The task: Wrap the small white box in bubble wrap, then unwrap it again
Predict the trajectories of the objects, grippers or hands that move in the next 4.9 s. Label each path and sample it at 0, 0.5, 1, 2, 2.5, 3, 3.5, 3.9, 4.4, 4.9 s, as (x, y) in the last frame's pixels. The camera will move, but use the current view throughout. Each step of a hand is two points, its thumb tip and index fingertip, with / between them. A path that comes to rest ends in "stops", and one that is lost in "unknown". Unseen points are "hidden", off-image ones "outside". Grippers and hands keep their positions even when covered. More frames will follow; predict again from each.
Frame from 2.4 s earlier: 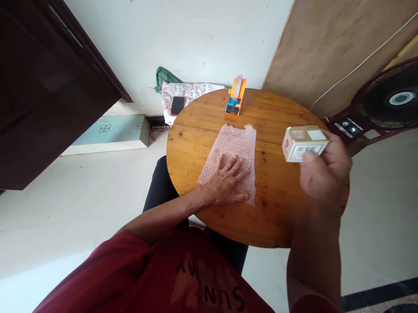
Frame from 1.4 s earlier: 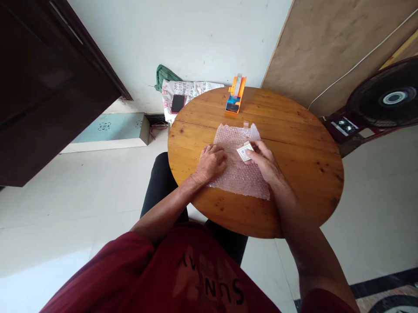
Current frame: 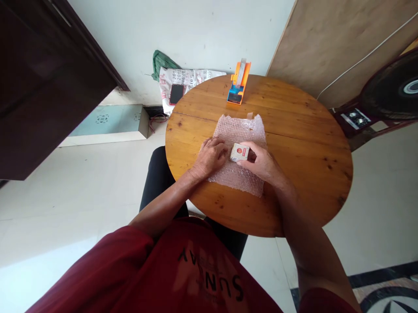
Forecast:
bubble wrap sheet: (238, 156) (238, 156) (237, 154) (241, 145) (242, 145) (244, 144) (242, 146) (242, 147) stops
left hand: (223, 153)/(228, 153) (220, 184)/(230, 168) (220, 181)/(225, 179) (225, 150)/(228, 151) (238, 146)/(236, 143) (239, 148)/(235, 148) (236, 150)/(231, 151) (235, 152)/(230, 152) (233, 152)/(232, 151) (232, 156)/(230, 156)
right hand: (239, 162)/(237, 146) (247, 164)/(240, 143) (241, 162)/(239, 146) (251, 152)/(243, 140) (250, 152)/(251, 155) (249, 151)/(253, 156) (246, 154)/(250, 159) (249, 148)/(247, 155) (249, 155)/(244, 152) (243, 162)/(239, 151)

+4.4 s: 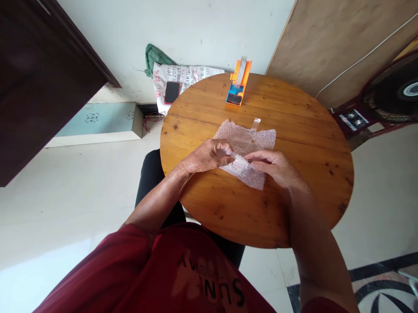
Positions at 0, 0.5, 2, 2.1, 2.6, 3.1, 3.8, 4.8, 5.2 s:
bubble wrap sheet: (244, 154) (245, 155) (243, 153) (242, 154) (243, 154) (237, 154) (233, 153) (238, 155) (244, 155)
left hand: (234, 160)/(232, 158) (233, 165)/(231, 164) (232, 158)/(228, 155) (232, 158)/(229, 154) (232, 158)/(232, 153) (227, 154)/(226, 149) (224, 158)/(211, 152) unknown
right hand: (250, 162)/(245, 159) (244, 169)/(239, 157) (249, 159)/(251, 164) (248, 160)/(250, 165) (248, 159)/(246, 158) (239, 163)/(232, 165) (239, 164)/(233, 165) (237, 166)/(228, 163) (239, 165)/(236, 161)

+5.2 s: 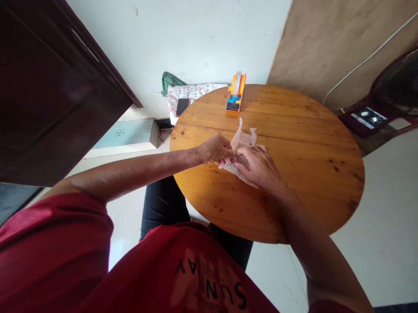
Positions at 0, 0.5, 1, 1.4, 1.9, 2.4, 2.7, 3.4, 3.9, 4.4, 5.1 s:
bubble wrap sheet: (242, 154) (243, 155) (246, 157) (240, 158) (241, 156) (246, 155) (245, 155) (242, 155) (236, 150) (231, 150) (233, 147)
left hand: (232, 157)/(232, 160) (228, 161)/(233, 166) (231, 169)/(235, 167) (234, 173)/(232, 171) (234, 172)/(233, 170) (234, 170)/(233, 171) (236, 169)/(232, 172) (236, 170)/(233, 170) (236, 171)/(233, 172) (224, 168)/(234, 168) (236, 164)/(234, 167)
right hand: (236, 162)/(234, 158) (239, 163)/(237, 157) (252, 152)/(248, 151) (263, 148)/(262, 145) (258, 156)/(259, 156) (258, 158)/(262, 163) (263, 157)/(259, 162) (249, 169)/(254, 174) (238, 156)/(243, 164) (239, 163)/(236, 162) (241, 166)/(232, 170)

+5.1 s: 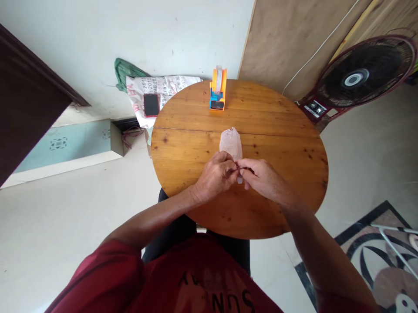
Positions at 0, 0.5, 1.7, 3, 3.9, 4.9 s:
left hand: (237, 170)/(236, 173) (230, 167)/(233, 167) (230, 154)/(223, 159) (228, 156)/(236, 153) (230, 178)/(238, 168) (231, 155)/(230, 151)
right hand: (243, 171)/(235, 177) (241, 172)/(230, 169) (241, 172)/(232, 171) (238, 173)/(232, 166) (240, 172)/(232, 165) (233, 171)/(229, 159)

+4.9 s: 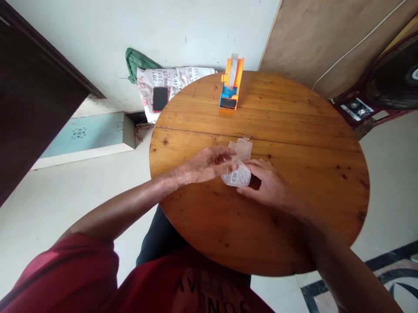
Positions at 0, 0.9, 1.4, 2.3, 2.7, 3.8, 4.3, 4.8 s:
small white box: (238, 175) (238, 167) (238, 161) (239, 159) (240, 160) (240, 160) (241, 160) (235, 160)
left hand: (237, 170)/(238, 162) (232, 166)/(243, 163) (239, 153)/(234, 151) (239, 152)/(236, 156) (239, 153)/(236, 156) (240, 157)/(235, 142) (241, 154)/(239, 151) (236, 151)/(239, 154)
right hand: (239, 187)/(235, 171) (240, 176)/(239, 170) (243, 159)/(243, 154) (248, 138)/(249, 145) (241, 137)/(245, 139) (241, 136)/(243, 133) (247, 145)/(242, 144) (244, 165)/(231, 159)

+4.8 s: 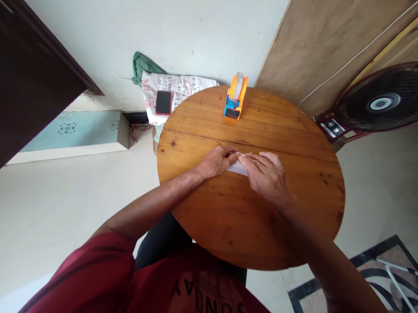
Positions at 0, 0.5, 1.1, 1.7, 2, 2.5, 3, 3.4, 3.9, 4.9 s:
left hand: (240, 155)/(241, 159) (241, 156)/(239, 153) (242, 157)/(238, 157) (242, 161)/(240, 149) (246, 165)/(248, 152) (251, 165)/(249, 160) (247, 164)/(246, 156) (248, 165)/(247, 156) (239, 174)/(247, 157) (234, 174)/(239, 158)
right hand: (248, 168)/(235, 162) (248, 173)/(257, 142) (243, 171)/(248, 153) (247, 171)/(254, 150) (248, 169)/(252, 151) (253, 158)/(247, 155) (250, 161)/(243, 161) (254, 165)/(253, 146) (245, 170)/(248, 152) (248, 175)/(247, 161)

